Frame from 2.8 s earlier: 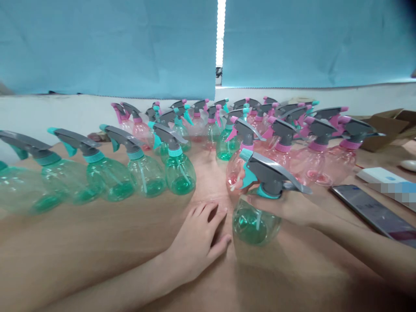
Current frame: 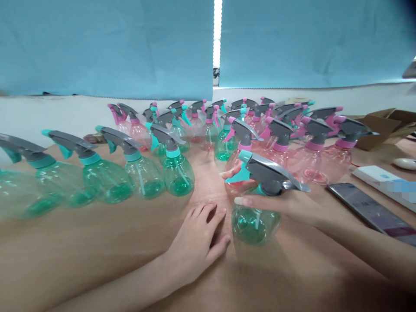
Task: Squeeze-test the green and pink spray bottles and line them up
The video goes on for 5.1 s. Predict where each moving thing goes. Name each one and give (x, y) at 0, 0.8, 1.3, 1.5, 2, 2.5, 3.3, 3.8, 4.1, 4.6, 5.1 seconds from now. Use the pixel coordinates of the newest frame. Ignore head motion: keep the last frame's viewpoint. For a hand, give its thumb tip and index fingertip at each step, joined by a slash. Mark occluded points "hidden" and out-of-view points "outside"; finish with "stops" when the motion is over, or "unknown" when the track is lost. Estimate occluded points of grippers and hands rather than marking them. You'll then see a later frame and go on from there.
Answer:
right hand: (239, 200)/(230, 185) (245, 194)/(233, 189) (249, 194)/(242, 191) (242, 192)/(243, 190) (238, 192)/(239, 189) (238, 188)/(236, 186) (244, 190)/(245, 188) (249, 191)/(247, 192) (242, 190)/(237, 187) (234, 194)/(231, 173) (257, 221)/(258, 173)

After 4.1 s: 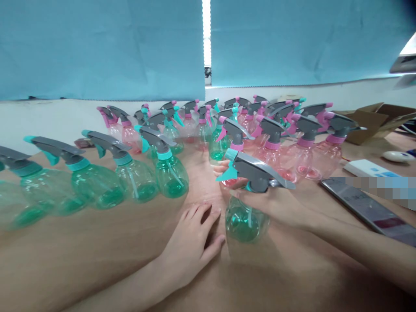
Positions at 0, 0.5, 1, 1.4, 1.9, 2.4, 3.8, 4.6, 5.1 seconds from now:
green spray bottle: (252, 204) (251, 202) (253, 205) (224, 187) (201, 169) (200, 163) (203, 159) stops
pink spray bottle: (233, 150) (233, 150) (233, 150) (233, 150) (233, 150) (233, 150) (243, 164) (304, 216) (297, 207)
left hand: (221, 235)/(223, 214) (221, 233)/(223, 214) (221, 233)/(222, 215) (202, 248)/(207, 225) (199, 251)/(205, 226) (197, 250)/(206, 226) (228, 208)/(230, 194) (297, 255)/(284, 200) (247, 236)/(244, 201)
right hand: (233, 191)/(229, 188) (226, 196)/(222, 174) (248, 222)/(249, 174) (224, 198)/(224, 175) (199, 175)/(202, 159) (198, 170)/(203, 147) (233, 170)/(243, 162) (275, 202)/(266, 183) (276, 186)/(275, 174)

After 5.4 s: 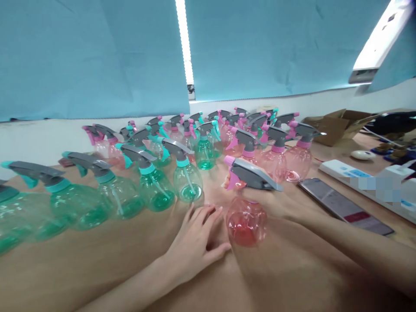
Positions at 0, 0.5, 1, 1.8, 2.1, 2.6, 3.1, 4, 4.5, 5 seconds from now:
pink spray bottle: (251, 204) (244, 200) (238, 199) stops
right hand: (243, 191)/(249, 186) (237, 191)/(242, 189) (223, 194)/(218, 192) (227, 193)/(229, 192) (228, 196)/(229, 194) (231, 195)/(235, 196) (234, 196)/(230, 191) (228, 196)/(212, 188) (228, 193)/(216, 187) (230, 193)/(214, 182)

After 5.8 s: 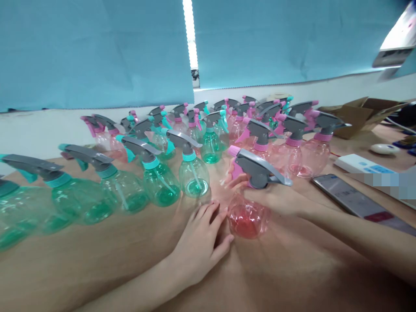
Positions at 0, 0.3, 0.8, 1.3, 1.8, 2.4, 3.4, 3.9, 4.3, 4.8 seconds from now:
right hand: (241, 192)/(233, 184) (239, 193)/(239, 190) (238, 194)/(222, 170) (236, 193)/(220, 174) (234, 191)/(219, 171) (239, 191)/(222, 155) (235, 191)/(222, 155) (241, 190)/(230, 177) (245, 192)/(262, 197) (241, 193)/(229, 181)

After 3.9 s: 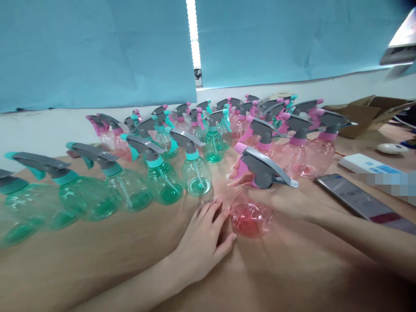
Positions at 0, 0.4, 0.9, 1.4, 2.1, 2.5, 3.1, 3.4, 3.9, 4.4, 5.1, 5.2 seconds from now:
pink spray bottle: (256, 197) (260, 202) (257, 197) (256, 197) (258, 195) (257, 195) (256, 193) (261, 191) (259, 186) (259, 187) (263, 192) (267, 194)
right hand: (245, 188)/(234, 175) (249, 190)/(266, 195) (244, 191)/(232, 179) (243, 187)/(226, 163) (244, 187)/(233, 177) (244, 187)/(234, 174) (248, 188)/(254, 192) (254, 187)/(270, 186) (248, 184)/(228, 166) (243, 177)/(240, 170) (248, 207)/(263, 190) (249, 208)/(267, 191)

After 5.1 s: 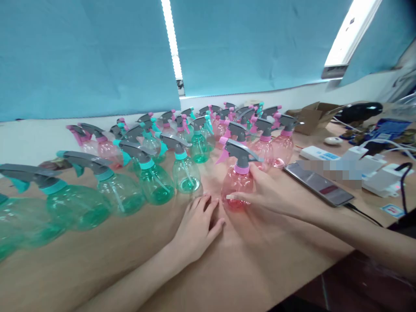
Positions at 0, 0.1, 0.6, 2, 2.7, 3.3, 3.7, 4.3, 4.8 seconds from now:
pink spray bottle: (240, 179) (243, 179) (224, 170) (211, 156) stops
pink spray bottle: (239, 144) (239, 144) (239, 144) (239, 144) (240, 150) (265, 174) (227, 215) (222, 212) (216, 197)
left hand: (222, 219)/(220, 203) (222, 219)/(220, 203) (220, 226)/(219, 208) (219, 226)/(218, 208) (221, 220)/(221, 205) (232, 220)/(223, 193) (232, 236)/(212, 196) (232, 244)/(216, 202) (218, 238)/(211, 207)
right hand: (231, 193)/(241, 179) (232, 194)/(245, 179) (220, 185)/(225, 162) (246, 164)/(245, 159) (231, 155)/(237, 149) (245, 188)/(261, 183) (220, 228)/(223, 202) unknown

